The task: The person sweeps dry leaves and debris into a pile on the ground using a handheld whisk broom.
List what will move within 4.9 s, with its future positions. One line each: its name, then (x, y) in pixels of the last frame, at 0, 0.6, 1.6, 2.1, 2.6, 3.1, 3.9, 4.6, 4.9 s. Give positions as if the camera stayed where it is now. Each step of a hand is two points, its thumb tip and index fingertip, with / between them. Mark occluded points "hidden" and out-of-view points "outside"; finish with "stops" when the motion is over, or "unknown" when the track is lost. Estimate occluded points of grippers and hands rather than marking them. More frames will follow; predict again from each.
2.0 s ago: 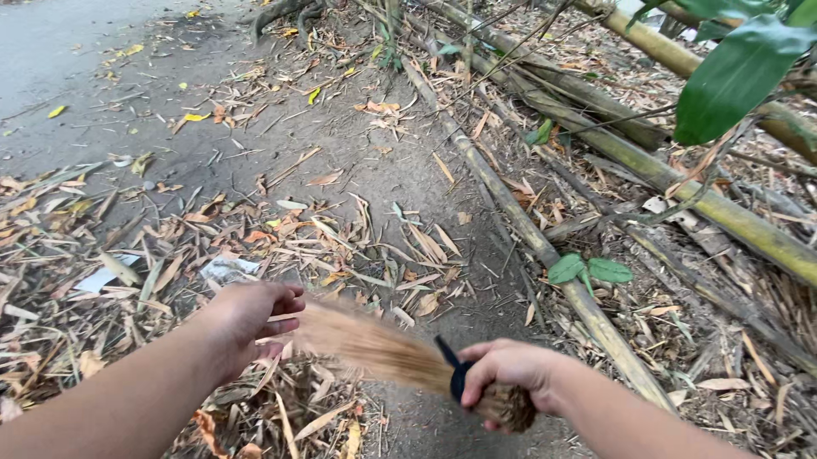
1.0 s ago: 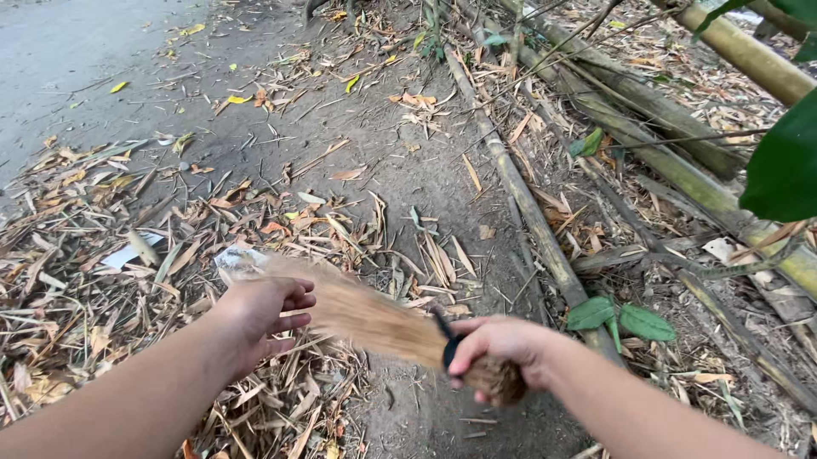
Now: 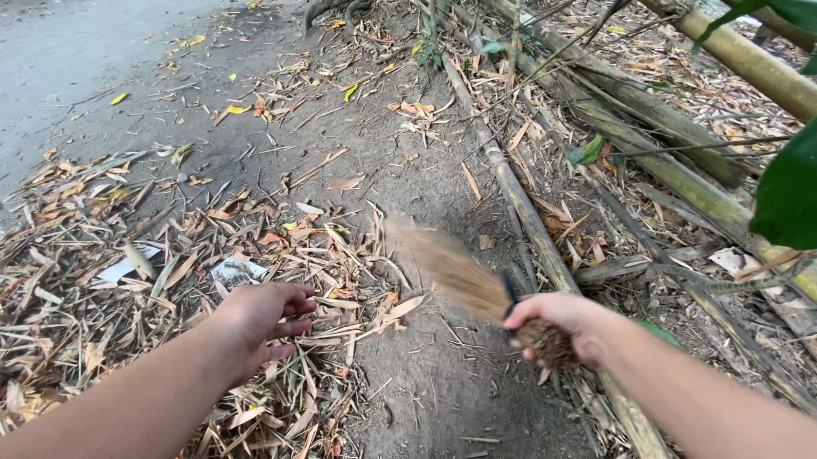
straw whisk broom: (483, 293) (348, 388) (363, 333) (535, 266) (404, 281) (483, 247) (475, 234) (432, 236) (472, 289)
pile of dry leaves: (160, 293) (143, 284) (130, 255) (152, 231) stops
left hand: (297, 299)/(317, 295) (278, 278)/(294, 281) (263, 252)/(276, 259) (291, 245)/(306, 249) (285, 238)/(300, 242) (274, 234)/(286, 238) (262, 229)/(279, 236) (252, 232)/(268, 234) (257, 232)/(271, 237)
right hand: (510, 326)/(513, 327) (413, 411)/(402, 395) (423, 352)/(413, 343) (539, 288)/(547, 290) (440, 292)/(438, 295) (486, 271)/(493, 272) (473, 259)/(481, 264) (455, 273)/(461, 274) (484, 326)/(490, 320)

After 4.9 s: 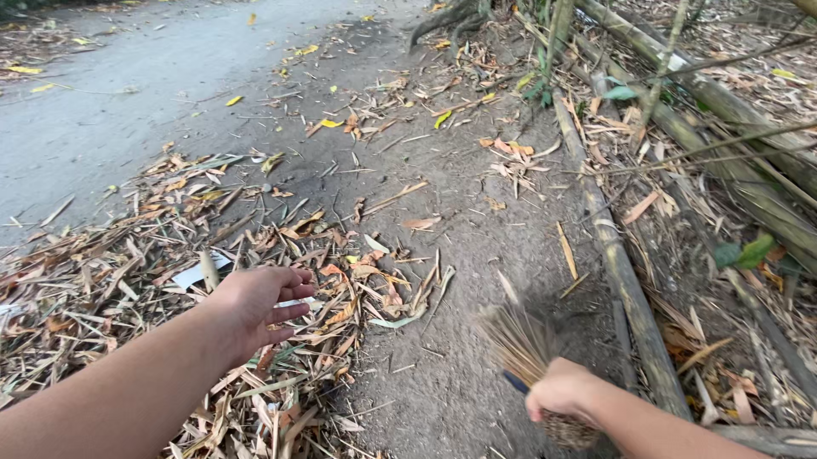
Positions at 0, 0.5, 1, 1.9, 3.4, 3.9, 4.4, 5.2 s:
straw whisk broom: (530, 363) (500, 309) (462, 358) (445, 346) (250, 291) (168, 295) (133, 407) outside
pile of dry leaves: (172, 293) (172, 293) (172, 293) (172, 293) (105, 296) (39, 295) (27, 305) outside
white paper piece: hidden hidden hidden hidden (13, 458) outside (46, 437) (49, 285)
left hand: (296, 277)/(311, 281) (303, 274)/(320, 278) (304, 278)/(321, 278) (289, 268)/(304, 272) outside outside outside outside
right hand: (539, 416)/(547, 406) (544, 372)/(548, 349) (523, 417)/(517, 388) (485, 379)/(490, 380) (269, 278)/(278, 285) (164, 312)/(173, 323) (143, 396)/(162, 402) (23, 414)/(37, 446)

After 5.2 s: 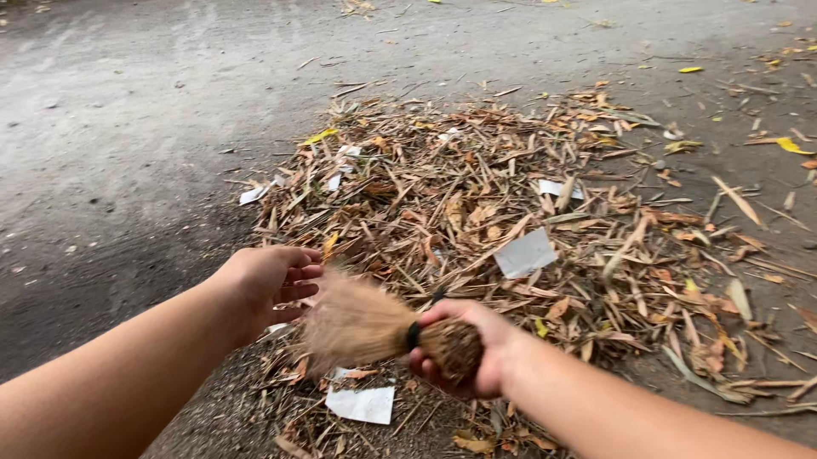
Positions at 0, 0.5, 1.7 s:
straw whisk broom: (389, 331) (468, 334) (354, 416)
pile of dry leaves: (466, 236) (463, 229) (448, 239)
white paper piece: (361, 404) (454, 368) (527, 327)
left hand: (304, 258)/(324, 261) (276, 267)/(292, 269) (184, 297)/(207, 296)
right hand: (423, 320)/(413, 344) (503, 324)/(505, 332) (397, 370)/(397, 396)

